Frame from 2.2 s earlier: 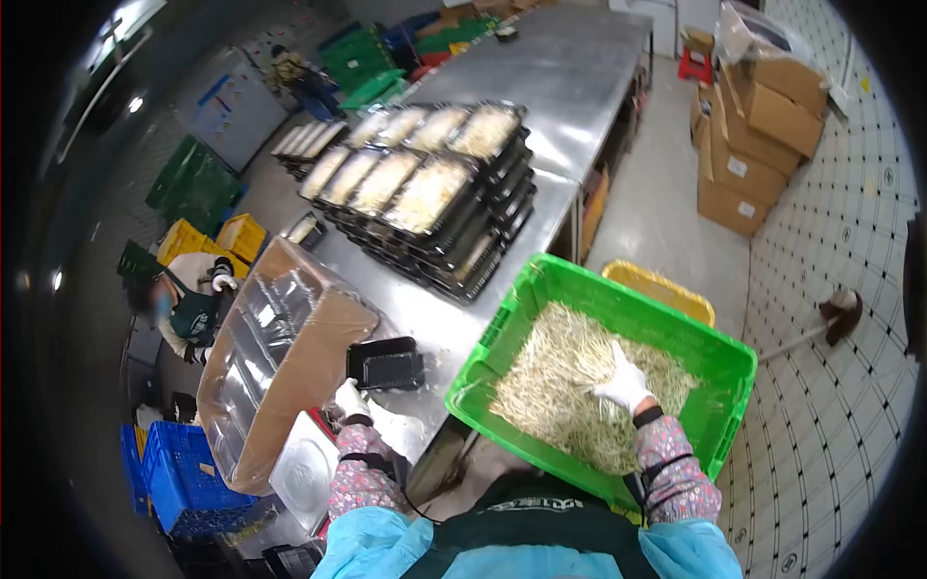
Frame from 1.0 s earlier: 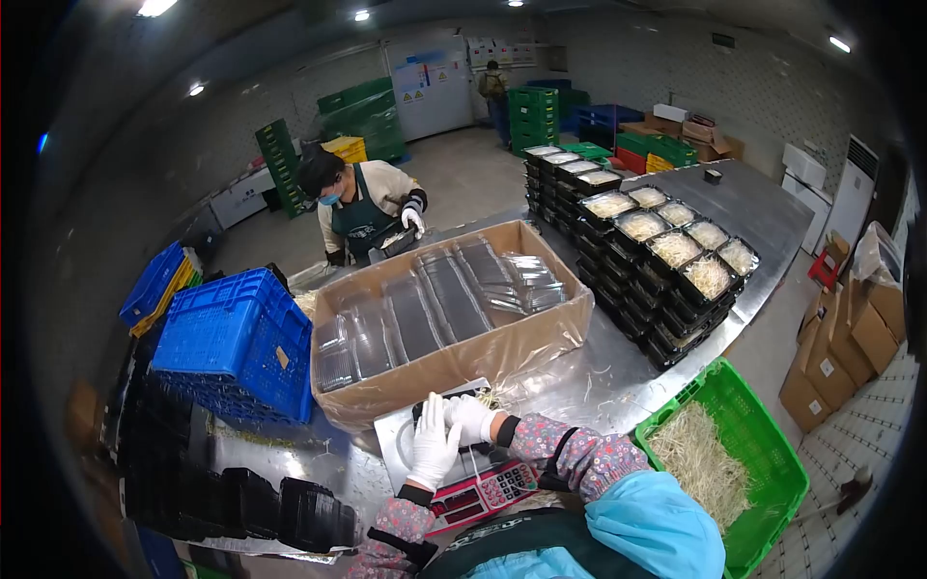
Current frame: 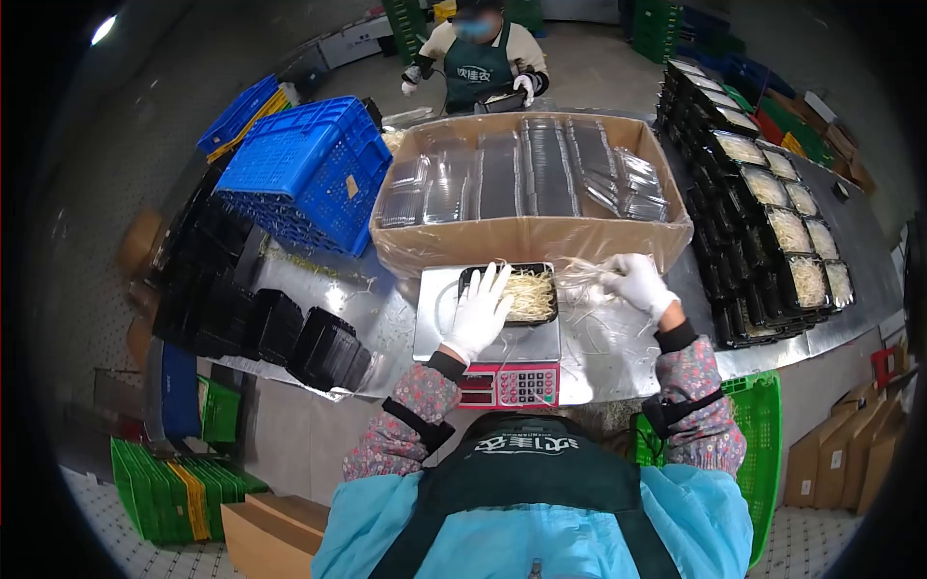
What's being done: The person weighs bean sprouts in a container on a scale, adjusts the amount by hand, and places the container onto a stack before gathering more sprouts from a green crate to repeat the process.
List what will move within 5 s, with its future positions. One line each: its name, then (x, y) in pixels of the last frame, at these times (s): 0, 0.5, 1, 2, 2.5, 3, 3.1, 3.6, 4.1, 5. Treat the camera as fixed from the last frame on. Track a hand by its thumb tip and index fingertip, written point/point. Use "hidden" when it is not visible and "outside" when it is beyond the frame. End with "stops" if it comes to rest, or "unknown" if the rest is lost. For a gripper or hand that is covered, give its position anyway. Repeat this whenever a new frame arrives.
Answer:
handful of bean sprouts: (527, 295) (527, 295) (529, 294) (511, 291) (511, 291) (516, 289) (517, 288) (522, 286) (501, 292) (501, 292)
clear plastic lid: hidden hidden hidden hidden hidden hidden hidden (610, 187) (596, 169) (477, 254)
left hand: (507, 300)/(504, 269) (452, 312)/(423, 265) (529, 316)/(525, 277) (453, 269)/(448, 248) (485, 306)/(456, 252) (519, 306)/(513, 285) (520, 308)/(513, 285) (504, 291)/(491, 263) (414, 261)/(441, 256) (412, 273)/(422, 262)
right hand: (602, 278)/(604, 276) (648, 309)/(651, 311) (585, 260)/(583, 255) (479, 369)/(464, 349) (594, 300)/(601, 268) (498, 280)/(516, 276) (498, 287)/(515, 270) (605, 203)/(606, 202) (606, 168)/(601, 153) (508, 293)/(501, 266)

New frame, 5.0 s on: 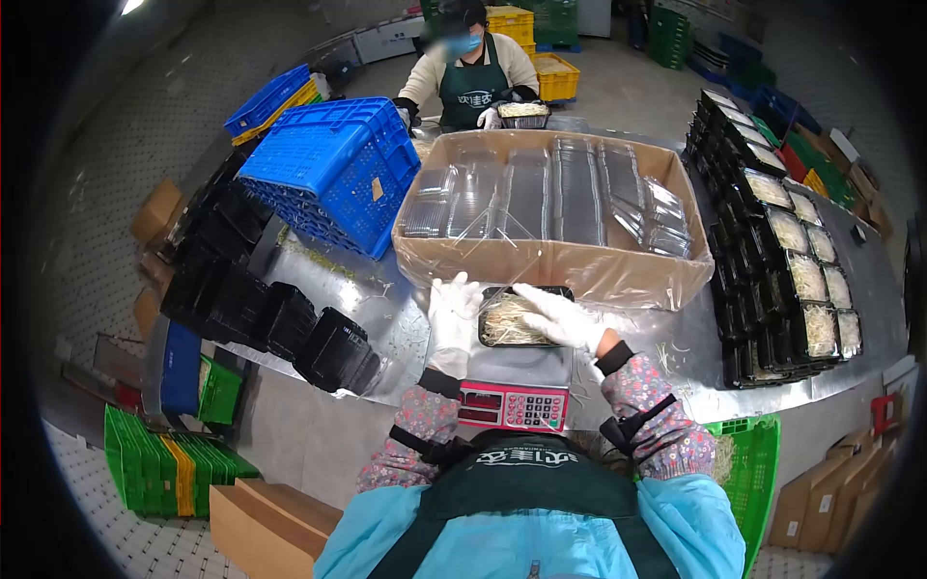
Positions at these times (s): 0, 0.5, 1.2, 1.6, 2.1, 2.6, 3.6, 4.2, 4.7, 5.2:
clear plastic lid: (500, 275) (529, 313) (525, 321) (514, 317) (512, 316) (512, 311) stops
left hand: (431, 287)/(442, 275) (493, 321)/(491, 302) (489, 312)/(489, 306) (475, 339)/(477, 329) (535, 325)/(537, 283) (532, 313)/(531, 284) (546, 288)/(543, 259) (804, 40)/(806, 39) (745, 285)/(719, 296) (750, 280)/(743, 302)
right hand: (527, 319)/(523, 290) (575, 305)/(577, 288) (561, 301)/(569, 314) (549, 335)/(564, 336) (515, 299)/(526, 271) (524, 281)/(536, 272) (704, 401)/(728, 374) unknown

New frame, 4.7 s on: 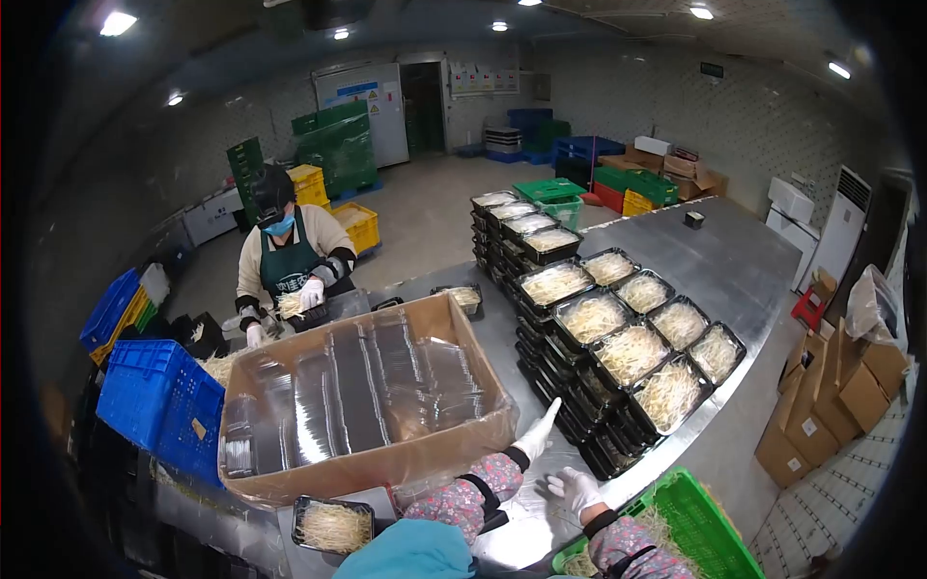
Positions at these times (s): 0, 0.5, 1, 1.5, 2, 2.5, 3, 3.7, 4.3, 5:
stacks of packed sprout trays: (647, 384) (643, 385) (666, 372) (699, 348) (712, 336) stops
stacks of packed sprout trays: (589, 330) (589, 330) (589, 330) (589, 330) (589, 330) (589, 330) (605, 325) (652, 305) stops
stacks of packed sprout trays: (552, 300) (552, 300) (552, 300) (552, 300) (552, 300) (552, 300) (552, 300) (552, 300) (552, 300) (574, 295)
left hand: (560, 399)/(546, 413) (569, 383)/(577, 399) (596, 372)/(611, 388) (638, 347)/(645, 362) (651, 345)/(650, 359) (530, 401)/(531, 402) (564, 348)/(574, 349) (619, 327)/(628, 334) (492, 372)/(492, 371) (542, 313)/(550, 315)
right hand: (561, 470)/(557, 469) (601, 448)/(594, 444) (627, 430)/(626, 427) (665, 399)/(663, 397) (677, 387)/(672, 390) (658, 447)/(667, 437) (657, 449)/(661, 447) stops

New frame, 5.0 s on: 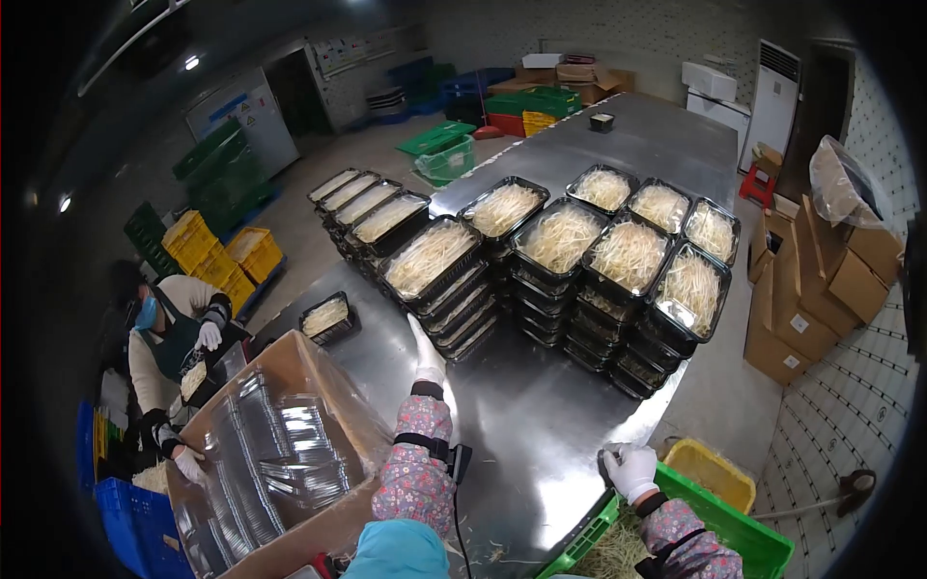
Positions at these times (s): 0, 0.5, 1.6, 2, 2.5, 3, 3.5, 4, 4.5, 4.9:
stacks of packed sprout trays: (440, 279) (486, 232) (498, 229) (500, 231) stops
left hand: (408, 316)/(427, 308) (470, 272)/(492, 275) (499, 308)/(485, 308) (502, 309)/(495, 295) (510, 352)/(500, 341) (501, 556)/(506, 531) outside outside outside outside
right hand: (606, 454)/(609, 452) (603, 450)/(608, 448) (608, 445)/(611, 445) (608, 443)/(611, 444) (605, 448)/(611, 448) (609, 465)/(627, 432) outside outside outside outside

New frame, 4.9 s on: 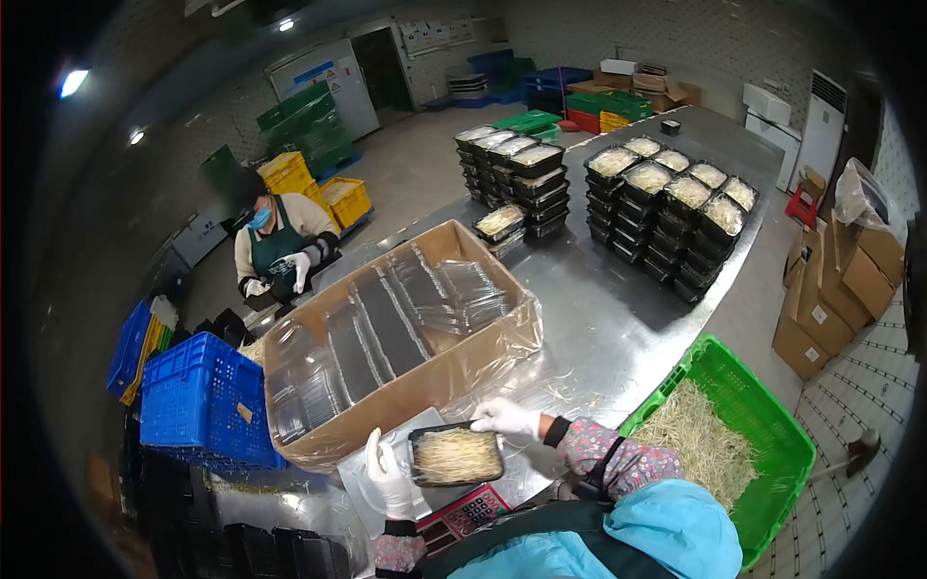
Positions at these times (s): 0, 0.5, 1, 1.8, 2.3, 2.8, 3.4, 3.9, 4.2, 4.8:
black plastic tray: (455, 455) (593, 304) (583, 308) (577, 246) stops
handful of bean sprouts: (455, 455) (593, 300) (584, 306) (576, 242) (575, 242) (575, 242) (575, 242) (575, 242) (575, 242) hidden
clear plastic lid: (455, 453) (593, 300) (584, 305) (576, 242) (575, 242) (575, 242) (575, 242) (575, 242) (575, 242) hidden
black plastic tray: (314, 559) (314, 559) (314, 559) (314, 559) (314, 559) (317, 559) (263, 497) (524, 389) (540, 396) (538, 397)
left hand: (385, 448)/(379, 433) (429, 423)/(433, 413) (433, 429)/(435, 420) (436, 457)/(439, 451) (301, 515)/(265, 519) (295, 540)/(294, 543) (275, 476)/(267, 473) (540, 420)/(549, 410) (612, 413)/(617, 387) (693, 447)/(695, 424)
right hand: (472, 425)/(472, 424) (602, 316)/(611, 317) (580, 326)/(588, 331) (571, 258)/(573, 267) (555, 324)/(555, 325) (551, 306)/(550, 306) (720, 383)/(716, 381) (679, 492)/(696, 476) (773, 495)/(792, 488) (694, 485)/(708, 454)

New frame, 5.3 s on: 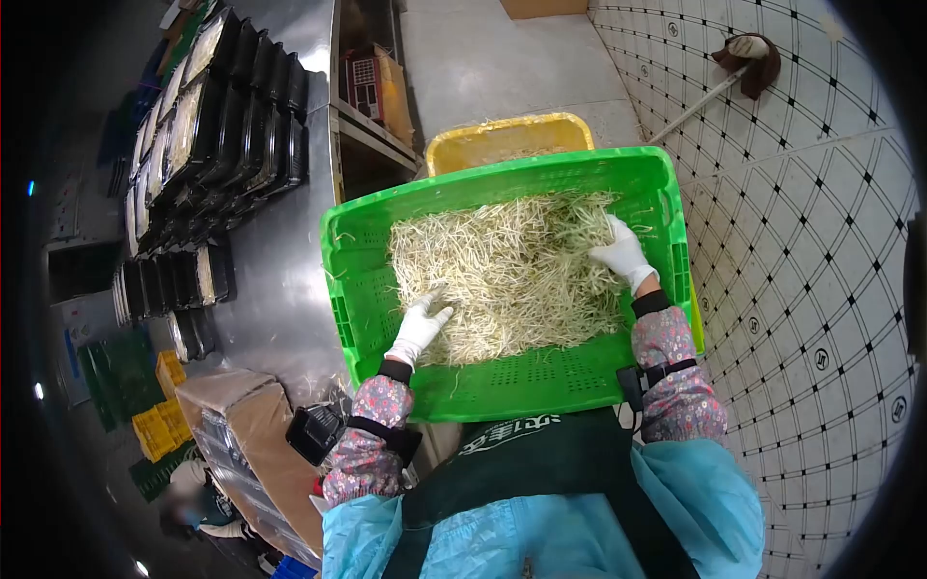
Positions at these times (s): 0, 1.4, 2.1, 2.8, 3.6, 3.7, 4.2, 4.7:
handful of bean sprouts: (579, 246) (551, 264) (558, 288) (564, 269) (573, 239) (561, 240) (492, 279) (456, 333)
left hand: (451, 310)/(439, 290) (515, 271)/(507, 262) (572, 333)/(540, 300) (543, 288)/(518, 261) (542, 248)/(540, 249) (523, 252)/(521, 249) (480, 289)/(476, 268) (442, 332)/(444, 310)
right hand: (590, 256)/(593, 230) (574, 270)/(590, 238) (560, 287)/(567, 245) (573, 273)/(607, 256) (591, 251)/(604, 217) (591, 256)/(606, 221) (532, 298)/(523, 241) (535, 267)/(530, 246)

